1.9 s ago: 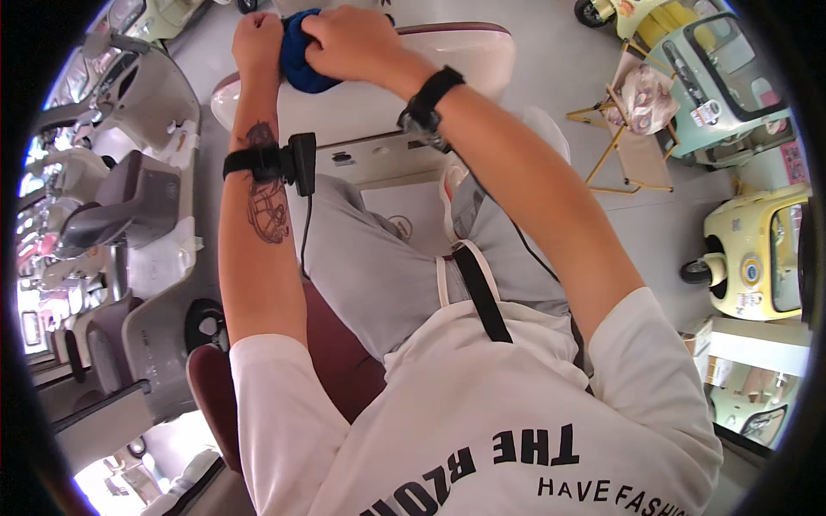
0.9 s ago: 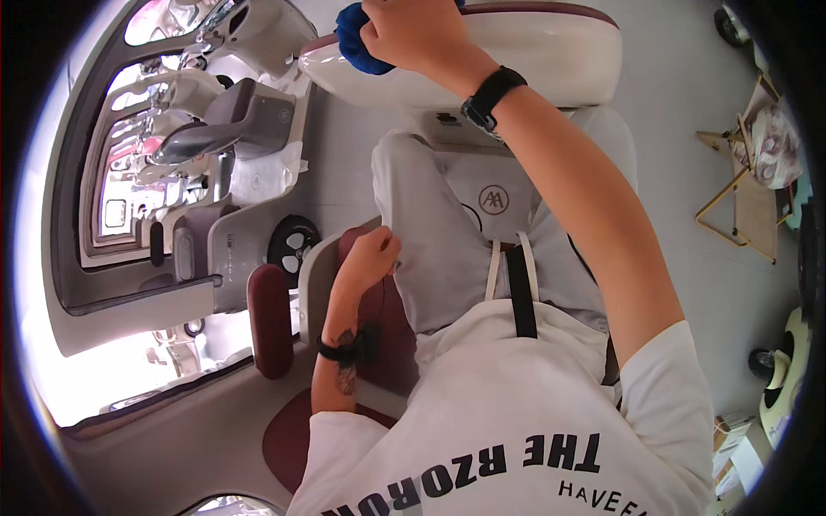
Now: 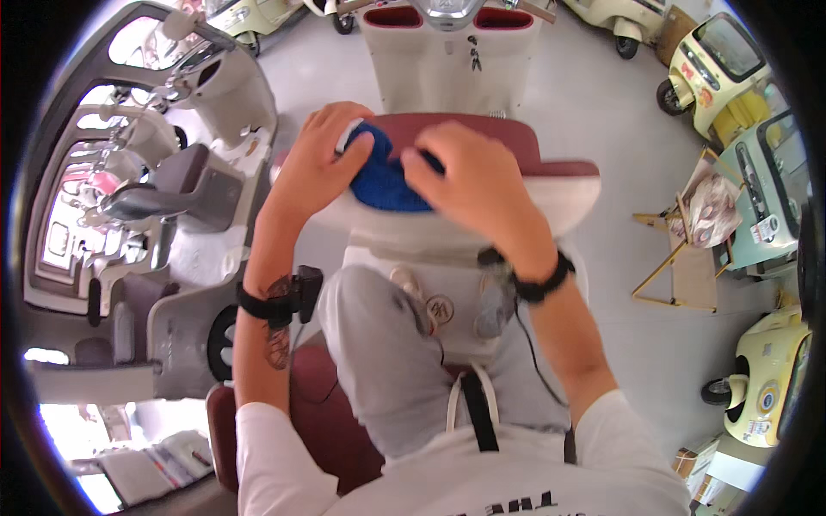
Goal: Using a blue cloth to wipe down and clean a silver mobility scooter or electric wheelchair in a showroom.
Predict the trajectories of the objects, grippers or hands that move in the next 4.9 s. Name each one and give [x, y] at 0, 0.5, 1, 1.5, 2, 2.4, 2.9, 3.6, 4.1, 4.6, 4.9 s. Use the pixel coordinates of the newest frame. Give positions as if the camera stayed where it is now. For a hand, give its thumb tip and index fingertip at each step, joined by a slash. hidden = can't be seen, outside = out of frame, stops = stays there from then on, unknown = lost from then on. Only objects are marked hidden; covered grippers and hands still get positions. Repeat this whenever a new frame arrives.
blue and gray cleaning cloth: [386, 174] [377, 164] [403, 185] [385, 168] [371, 210] [360, 221] [352, 231] [446, 234] [456, 276] [458, 284] [470, 283]
left hand: [366, 145]/[372, 122] [380, 177]/[374, 157] [380, 144]/[374, 138] [367, 148]/[352, 151] [369, 216]/[356, 209] [351, 221]/[352, 220] [342, 215]/[364, 211] [422, 230]/[447, 234] [436, 247]/[465, 259] [424, 326]/[449, 307] [443, 338]/[460, 309]
right hand: [410, 159]/[426, 157] [406, 192]/[416, 165] [411, 184]/[414, 151] [425, 192]/[420, 161] [398, 214]/[388, 198] [378, 227]/[360, 215] [371, 233]/[350, 226] [460, 226]/[458, 217] [498, 227]/[544, 217] [488, 233]/[525, 223] [501, 238]/[520, 226]

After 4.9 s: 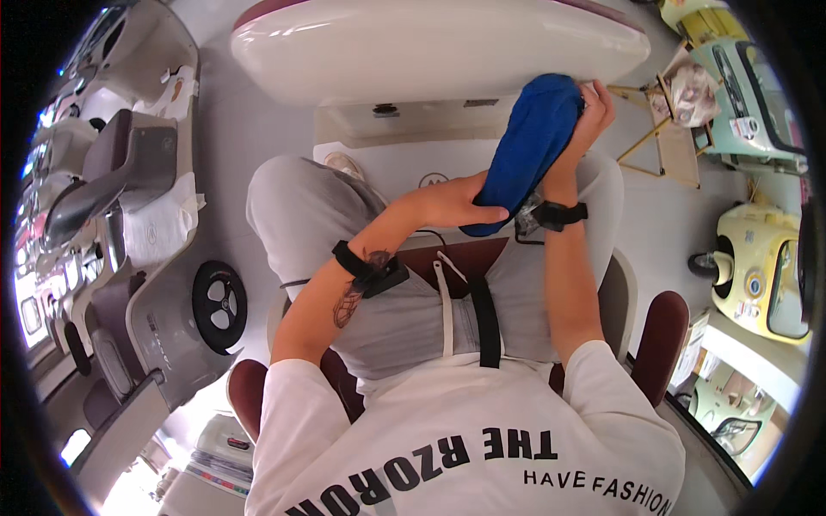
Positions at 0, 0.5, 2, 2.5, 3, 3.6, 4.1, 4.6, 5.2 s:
blue and gray cleaning cloth: [529, 148] [498, 111] [506, 125] [509, 124] [504, 112] [500, 116] [525, 121] [431, 110] [417, 108]
left hand: [510, 216]/[508, 181] [451, 124]/[454, 100] [483, 159]/[474, 144] [472, 151]/[462, 134] [478, 137]/[467, 125] [459, 111]/[454, 102] [469, 122]/[467, 117] [376, 109]/[386, 108] [367, 96]/[380, 90]
right hand: [559, 97]/[583, 85] [578, 99]/[578, 97] [560, 98]/[563, 94] [569, 94]/[573, 86] [545, 86]/[548, 86] [554, 97]/[540, 90] [583, 103]/[578, 93] [463, 97]/[448, 92] [434, 94]/[423, 96]

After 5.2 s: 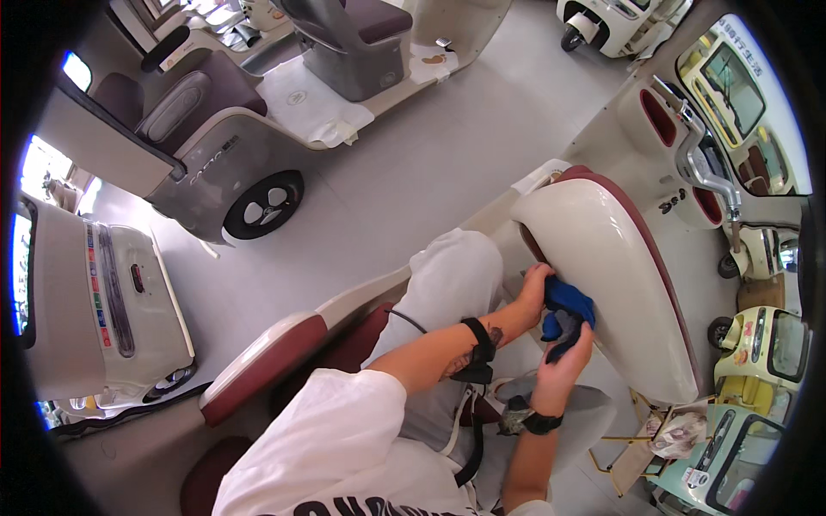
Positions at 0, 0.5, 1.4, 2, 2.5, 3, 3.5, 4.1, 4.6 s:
blue and gray cleaning cloth: [567, 310] [567, 316] [562, 299] [561, 290] [536, 270] [572, 283] [657, 352] [684, 358] [678, 284]
left hand: [550, 267]/[553, 268] [542, 254]/[551, 257] [530, 233]/[544, 233] [527, 227]/[537, 228] [525, 236]/[516, 210] [556, 256]/[567, 210] [665, 316]/[692, 303] [691, 397]/[708, 384] [663, 299]/[689, 274]
right hand: [592, 322]/[581, 312] [598, 343]/[604, 330] [580, 330]/[597, 315] [553, 319]/[591, 295] [541, 303]/[563, 282] [571, 326]/[597, 300] [652, 385]/[662, 368] [662, 423]/[667, 415] [651, 322]/[685, 309]

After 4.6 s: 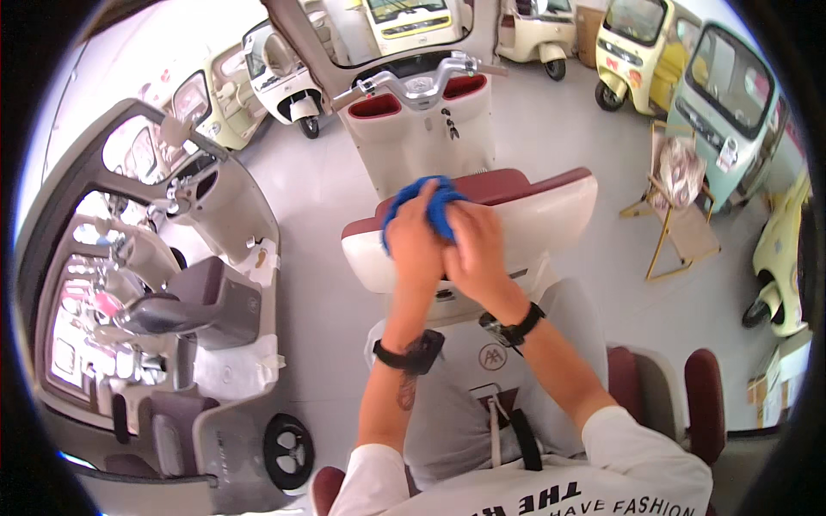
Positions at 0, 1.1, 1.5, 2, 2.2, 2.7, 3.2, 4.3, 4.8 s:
blue and gray cleaning cloth: [430, 204] [573, 185] [593, 201] [512, 196] [474, 200] [505, 206] [547, 187] [432, 214] [389, 234]
left hand: [445, 218]/[433, 184] [612, 179]/[606, 170] [624, 210]/[616, 194] [557, 219]/[545, 181] [514, 233]/[497, 190] [549, 191]/[523, 183] [587, 187]/[559, 174] [468, 209]/[459, 197] [443, 205]/[435, 197]
right hand: [451, 241]/[446, 207] [634, 171]/[631, 158] [628, 197]/[619, 188] [574, 191]/[569, 172] [533, 201]/[524, 185] [589, 181]/[590, 162] [594, 177]/[607, 167] [451, 212]/[467, 177] [444, 211]/[443, 184]

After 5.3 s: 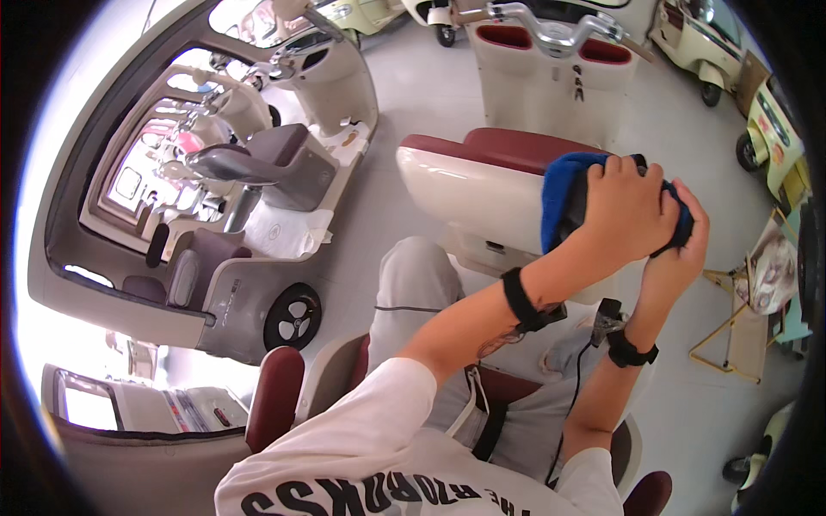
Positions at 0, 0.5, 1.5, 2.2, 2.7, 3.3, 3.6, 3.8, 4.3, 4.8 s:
blue and gray cleaning cloth: [578, 196] [681, 263] [547, 283] [512, 216] [527, 228] [631, 241] [625, 230] [614, 231] [484, 203] [511, 204]
left hand: [662, 197]/[652, 186] [712, 277]/[705, 267] [558, 263]/[559, 277] [474, 231]/[493, 232] [451, 215]/[445, 201] [612, 172]/[586, 170] [604, 156]/[581, 163] [593, 174]/[563, 180] [417, 128]/[399, 142] [409, 151]/[412, 138]
right hand: [668, 207]/[681, 187] [728, 275]/[728, 254] [558, 192]/[554, 167] [422, 171]/[421, 145] [567, 177]/[590, 164] [690, 215]/[693, 222] [693, 213]/[685, 204] [682, 202]/[684, 187] [522, 157]/[542, 158] [420, 147]/[443, 146]

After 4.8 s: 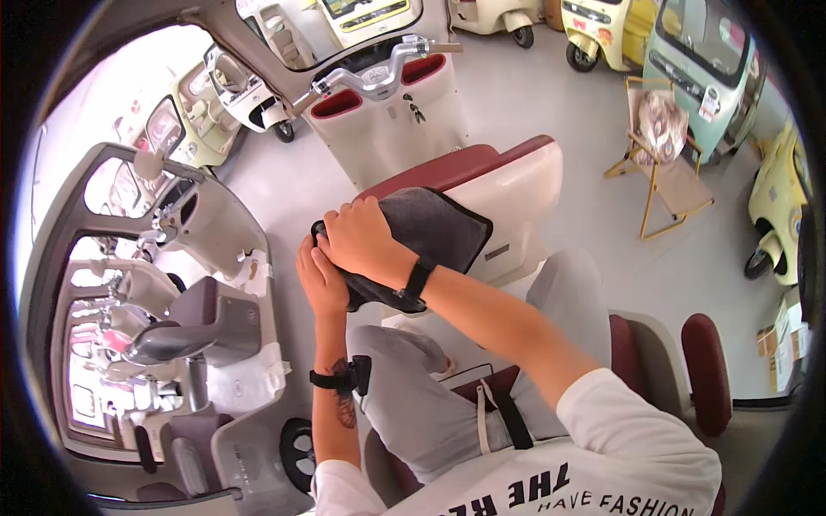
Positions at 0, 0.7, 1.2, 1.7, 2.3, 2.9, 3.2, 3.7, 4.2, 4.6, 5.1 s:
blue and gray cleaning cloth: [419, 239] [492, 209] [496, 196] [464, 213] [398, 241] [476, 210] [468, 210] [429, 220] [397, 251] [455, 217] [496, 201]
left hand: [317, 248]/[313, 235] [507, 140]/[490, 148] [518, 172]/[503, 155] [458, 183]/[441, 187] [356, 210]/[356, 212] [477, 165]/[463, 177] [496, 159]/[476, 168] [431, 198]/[419, 182] [352, 237]/[345, 215] [462, 189]/[443, 163] [550, 161]/[531, 146]
right hand: [324, 239]/[341, 228] [521, 139]/[518, 138] [547, 140]/[541, 130] [508, 152]/[505, 140] [400, 207]/[398, 187] [523, 134]/[519, 129] [521, 138]/[522, 136] [440, 168]/[450, 165] [360, 226]/[361, 205] [476, 176]/[476, 160] [555, 153]/[550, 136]

